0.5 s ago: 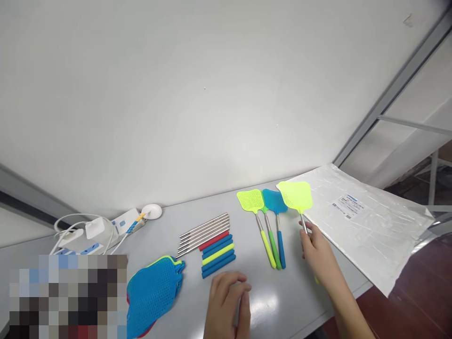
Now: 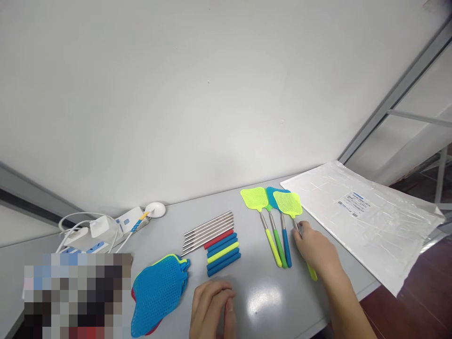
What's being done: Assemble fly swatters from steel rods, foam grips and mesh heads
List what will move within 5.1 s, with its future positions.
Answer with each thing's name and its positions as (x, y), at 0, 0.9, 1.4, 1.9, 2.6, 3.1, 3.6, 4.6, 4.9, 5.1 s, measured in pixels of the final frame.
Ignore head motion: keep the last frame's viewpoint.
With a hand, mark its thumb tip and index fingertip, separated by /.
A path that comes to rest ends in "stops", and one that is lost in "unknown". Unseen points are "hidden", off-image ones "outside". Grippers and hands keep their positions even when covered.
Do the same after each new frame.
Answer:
telescopic steel rod: (208, 222) (208, 222) (208, 222) (233, 229) (307, 250) (274, 286) (260, 285) (243, 297) (246, 288) (247, 294)
blue foam grip: (224, 265) (224, 265) (224, 265) (224, 265) (222, 304) (216, 322) (212, 320) (217, 324) outside outside
left hand: (226, 299)/(236, 300) (223, 294)/(230, 284) (223, 295)/(226, 280) (216, 306)/(215, 281) (216, 316)/(220, 305) (217, 330)/(216, 310) (214, 326)/(212, 306) (218, 335)/(228, 324) outside/(193, 323) outside/(177, 322)
right hand: (298, 229)/(299, 228) (290, 230)/(292, 223) (221, 228)/(223, 232) unknown

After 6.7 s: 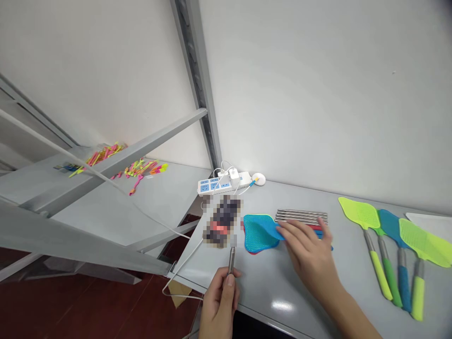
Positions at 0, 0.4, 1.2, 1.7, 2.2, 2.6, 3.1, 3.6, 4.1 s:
telescopic steel rod: (232, 261) (305, 276) (351, 295) (354, 302) (345, 301) (343, 293) (368, 296) (389, 295) (376, 282)
blue foam grip: (291, 292) (285, 295) (324, 305) (327, 311) (322, 308) hidden hidden hidden (290, 243)
blue mesh swatter head: (267, 229) (399, 250) outside (451, 293) (422, 286) (418, 280) outside outside outside
left hand: (234, 273)/(240, 276) (302, 291)/(300, 296) (339, 307)/(343, 297) (341, 314)/(345, 305) (340, 311)/(338, 319) (339, 303)/(333, 320) (355, 297)/(348, 310) (328, 287)/(318, 296) (321, 281)/(318, 276)
right hand: (292, 242)/(277, 233) (429, 268)/(418, 272) outside (440, 297)/(425, 310) (401, 290)/(393, 303) (394, 286)/(389, 307) (387, 286)/(381, 313) outside (387, 270)/(381, 299)

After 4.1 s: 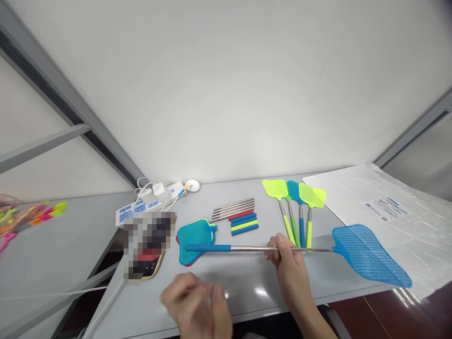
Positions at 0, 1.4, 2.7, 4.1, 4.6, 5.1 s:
telescopic steel rod: (272, 249) (315, 256) (255, 244) (263, 241) (258, 255) (289, 225)
blue foam grip: (208, 248) (162, 276) (116, 264) (162, 268) (226, 266) (274, 243)
blue mesh swatter head: (369, 254) hidden (434, 217) (374, 209) (304, 242) (321, 189)
left hand: (222, 275)/(220, 271) (209, 253)/(210, 285) (156, 244)/(156, 271) (153, 253)/(152, 277) (198, 249)/(208, 271) (260, 246)/(267, 256)
right hand: (276, 236)/(277, 260) (264, 245)/(269, 272) (320, 222)/(318, 249) (365, 209)/(336, 199) (288, 231)/(264, 217) (266, 237)/(259, 227)

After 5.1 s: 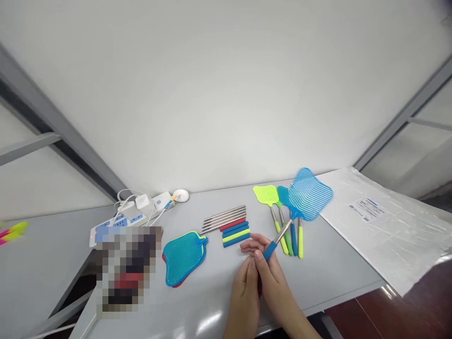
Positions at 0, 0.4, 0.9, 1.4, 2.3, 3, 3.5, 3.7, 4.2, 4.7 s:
telescopic steel rod: (281, 234) (305, 212) (288, 210) (280, 213) (279, 216) stops
blue foam grip: (268, 254) (304, 234) (292, 224) (284, 226) (284, 236) stops
blue mesh swatter head: (309, 195) (310, 178) (281, 191) (272, 192) stops
blue foam grip: (237, 241) (237, 241) (237, 241) (237, 241) (235, 243) (209, 272) (224, 278) (225, 278) (226, 274) (223, 274)
telescopic steel rod: (225, 212) (225, 212) (225, 212) (225, 212) (225, 212) (225, 212) (223, 210) (228, 198) (238, 250) (237, 246)
left hand: (253, 258)/(261, 268) (258, 265)/(254, 285) (225, 267)/(224, 290) (224, 267)/(222, 289) (231, 256)/(236, 247) (212, 277)/(210, 264) (222, 283)/(222, 273) (224, 282)/(224, 272) (225, 279)/(228, 264) (224, 277)/(229, 265)
right hand: (260, 248)/(252, 237) (294, 228)/(298, 216) (290, 223)/(289, 214) (285, 227)/(284, 222) (257, 251)/(250, 247) (216, 216)/(215, 208) (215, 213)/(215, 209) (221, 198)/(220, 197) (230, 239)/(225, 248) (230, 236)/(222, 245)

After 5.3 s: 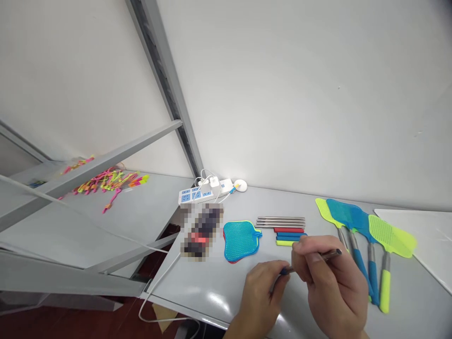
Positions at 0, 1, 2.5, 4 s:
telescopic steel rod: (312, 261) (294, 263) (280, 268) hidden
left hand: (284, 277)/(291, 267) (277, 278)/(278, 263) (289, 266)/(299, 280) (250, 259)/(254, 241)
right hand: (311, 253)/(300, 251) (289, 261)/(281, 264) (266, 277)/(262, 272) unknown

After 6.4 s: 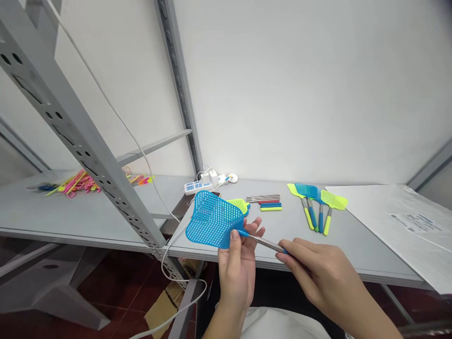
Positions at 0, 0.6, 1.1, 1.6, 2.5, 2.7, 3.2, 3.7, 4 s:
blue foam grip: (291, 254) hidden hidden hidden (403, 255) (390, 255) (384, 249) (375, 245) (393, 218)
telescopic steel rod: (267, 244) (275, 242) (262, 240) (269, 244) (252, 238) (252, 243) (219, 240) (226, 241) (245, 242)
blue mesh swatter head: (213, 221) (235, 238) (200, 225) (203, 220) (158, 219) (156, 225) (133, 223) hidden hidden
left hand: (235, 231)/(245, 223) (263, 239)/(268, 234) (229, 229)/(232, 229) (264, 238)/(271, 241) (235, 229)/(243, 229) (257, 235)/(271, 239) (236, 234)/(246, 241) (223, 230)/(234, 238) (249, 234)/(257, 237)
right hand: (286, 256)/(282, 257) (276, 244)/(271, 242) (296, 251)/(307, 261) (296, 258)/(298, 264) (350, 254)/(348, 248) (317, 252)/(317, 248) (331, 245)/(332, 249) (355, 241)/(353, 242) (371, 237)/(385, 226)

